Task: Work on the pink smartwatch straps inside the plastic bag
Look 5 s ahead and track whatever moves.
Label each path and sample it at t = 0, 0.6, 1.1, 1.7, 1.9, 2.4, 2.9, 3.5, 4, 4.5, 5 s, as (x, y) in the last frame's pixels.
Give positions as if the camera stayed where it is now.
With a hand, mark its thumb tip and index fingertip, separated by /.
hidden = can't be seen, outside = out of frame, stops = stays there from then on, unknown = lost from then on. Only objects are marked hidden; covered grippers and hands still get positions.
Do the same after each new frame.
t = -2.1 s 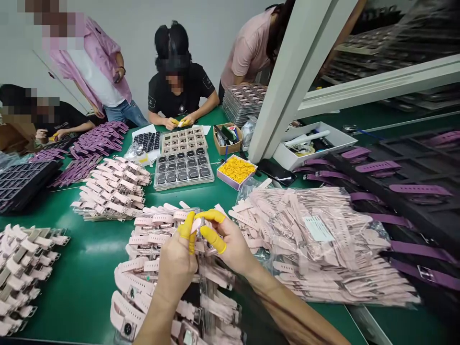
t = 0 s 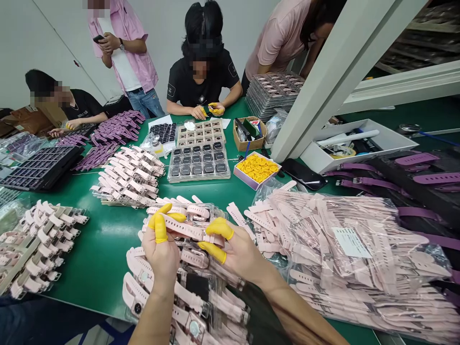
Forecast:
pink smartwatch with buckle strap: (188, 235) (189, 234) (215, 232) (202, 231) (205, 233) (211, 234) (213, 236) (216, 238) (216, 247) (212, 250) (212, 252)
left hand: (160, 215)/(168, 206) (168, 219)/(175, 203) (210, 242)/(210, 218) (188, 231)/(191, 210) (185, 233)/(197, 242) (198, 225)/(199, 235) (203, 229)/(204, 235) (204, 231)/(205, 239) (219, 248)/(203, 237) (221, 249)/(196, 242) (220, 251)/(194, 241)
right hand: (202, 244)/(204, 235) (203, 246)/(197, 241) (224, 232)/(223, 227) (213, 236)/(205, 221) (213, 240)/(208, 226) (215, 243)/(210, 227) (209, 247)/(202, 228) (213, 243)/(207, 231) (217, 266)/(206, 248) (220, 268)/(206, 253) (210, 268)/(207, 252)

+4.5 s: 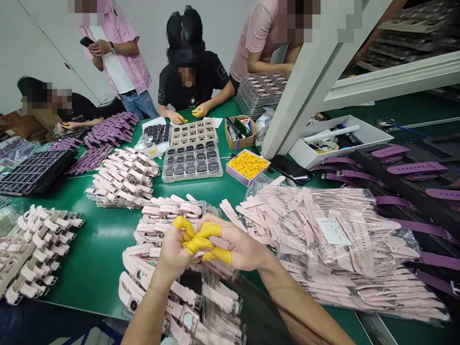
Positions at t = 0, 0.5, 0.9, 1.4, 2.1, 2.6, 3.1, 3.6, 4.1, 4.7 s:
pink smartwatch with buckle strap: (201, 243) (201, 244) (194, 249) (187, 256) stops
pink smartwatch with buckle strap: (191, 281) (191, 281) (191, 281) (191, 281) (160, 282) (167, 279) (193, 245) (214, 228) (213, 233) (207, 230)
left hand: (210, 242)/(188, 238) (209, 245)/(186, 237) (190, 239)/(192, 225) (146, 272)/(155, 260) (124, 291)/(133, 297) (113, 296)/(123, 289) (154, 204)/(155, 204) (198, 221)/(207, 204) (199, 226)/(206, 202) (200, 229)/(209, 212)
right hand: (207, 259)/(195, 246) (199, 259)/(197, 245) (195, 260)/(191, 242) (194, 285)/(201, 282) (180, 302)/(187, 278) (201, 285)/(186, 276) unknown

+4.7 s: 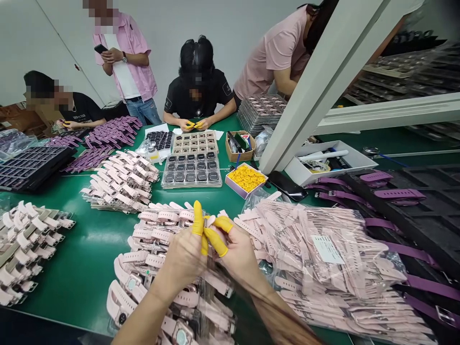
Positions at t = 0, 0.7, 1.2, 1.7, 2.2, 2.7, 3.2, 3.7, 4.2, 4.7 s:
pink smartwatch with buckle strap: (207, 240) (181, 231) (182, 231) (198, 238) (202, 235) (197, 232) (187, 229) (189, 229) (204, 231) (197, 233)
left hand: (200, 238)/(211, 221) (161, 209)/(172, 204) (166, 210)/(175, 207) (207, 244)/(207, 214) (192, 230)/(199, 211) (194, 229)/(198, 221) (184, 214)/(182, 221) (187, 215)/(187, 221) (201, 235)/(202, 215) (186, 225)/(181, 216)
right hand: (206, 229)/(203, 228) (197, 242)/(193, 226) (198, 243)/(194, 239) (205, 235)/(201, 233) (210, 238)/(206, 224) (202, 235)/(199, 224) (198, 238)/(192, 230) (200, 238)/(193, 231) (214, 231)/(216, 226) (203, 240)/(196, 227)

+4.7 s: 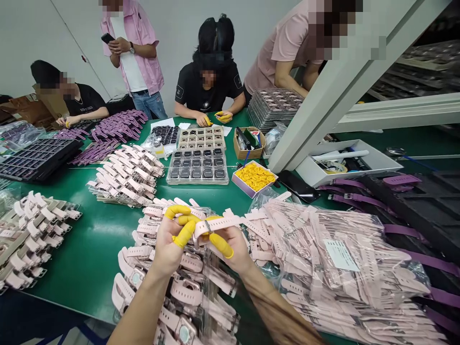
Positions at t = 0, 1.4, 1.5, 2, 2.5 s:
pink smartwatch with buckle strap: (204, 231) (212, 234) (214, 232) (213, 235) (217, 236)
left hand: (193, 223)/(188, 213) (209, 231)/(206, 239) (208, 230)/(205, 239) (208, 228)/(203, 239) (211, 231)/(207, 241)
right hand: (210, 238)/(202, 224) (211, 241)/(205, 226) (213, 241)/(207, 223) (212, 244)/(210, 229) (213, 243)/(209, 232)

